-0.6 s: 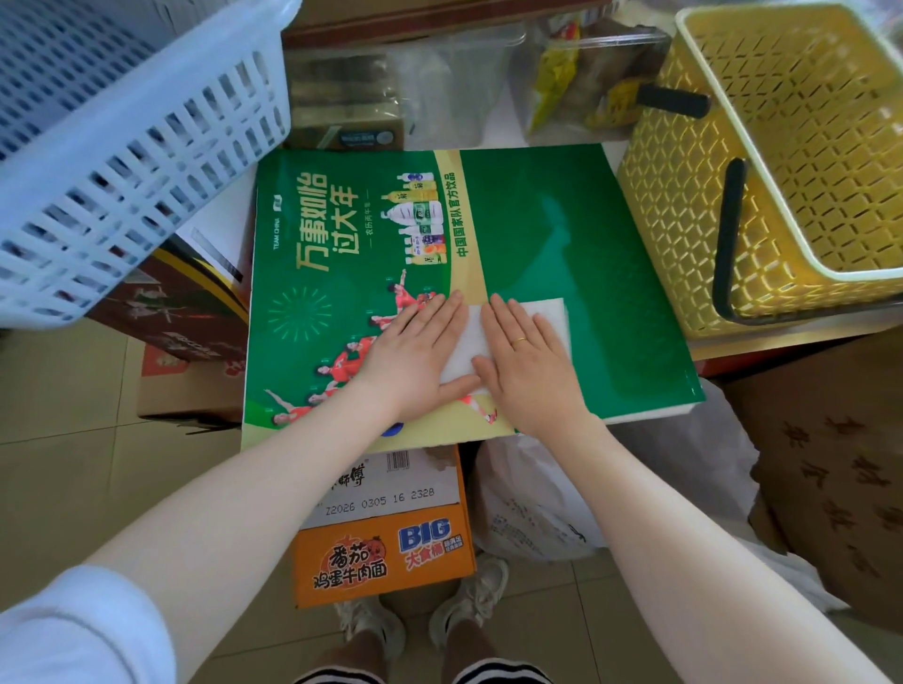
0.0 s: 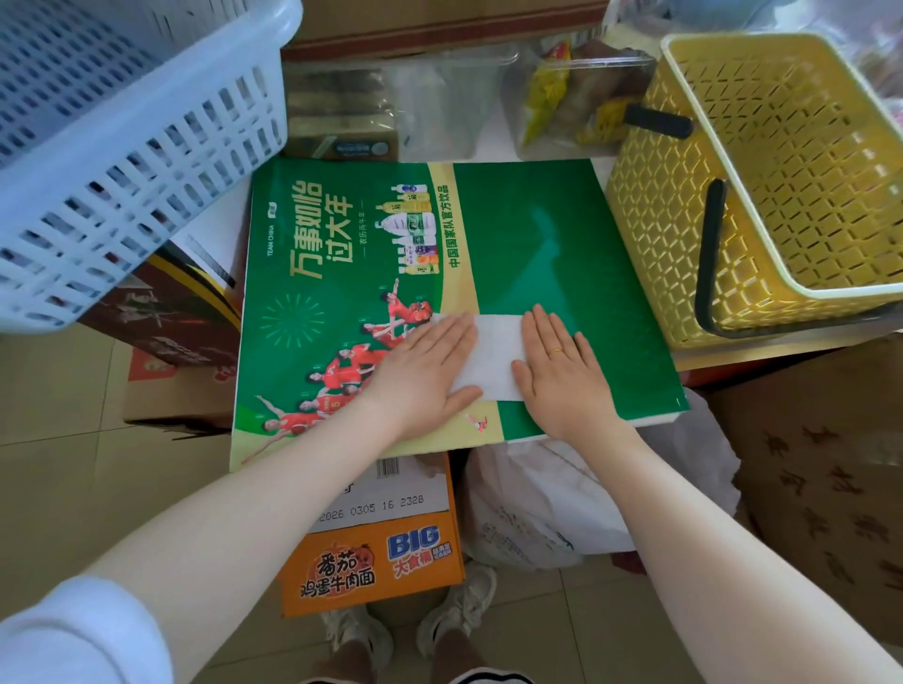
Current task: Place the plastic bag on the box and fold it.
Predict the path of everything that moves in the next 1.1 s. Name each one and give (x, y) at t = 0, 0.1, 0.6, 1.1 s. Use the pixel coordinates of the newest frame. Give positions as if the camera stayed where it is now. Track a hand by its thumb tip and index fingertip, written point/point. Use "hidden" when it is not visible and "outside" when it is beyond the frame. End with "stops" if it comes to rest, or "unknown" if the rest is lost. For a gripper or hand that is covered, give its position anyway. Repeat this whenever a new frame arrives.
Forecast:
folded white plastic bag: (488, 357) (489, 358) (484, 357) (542, 320)
left hand: (486, 379)/(476, 315) (466, 384)/(454, 315) (456, 389)/(444, 313) (477, 305)/(464, 249)
right hand: (517, 357)/(528, 310) (526, 356)/(535, 312) (487, 342)/(525, 313) (588, 325)/(596, 332)

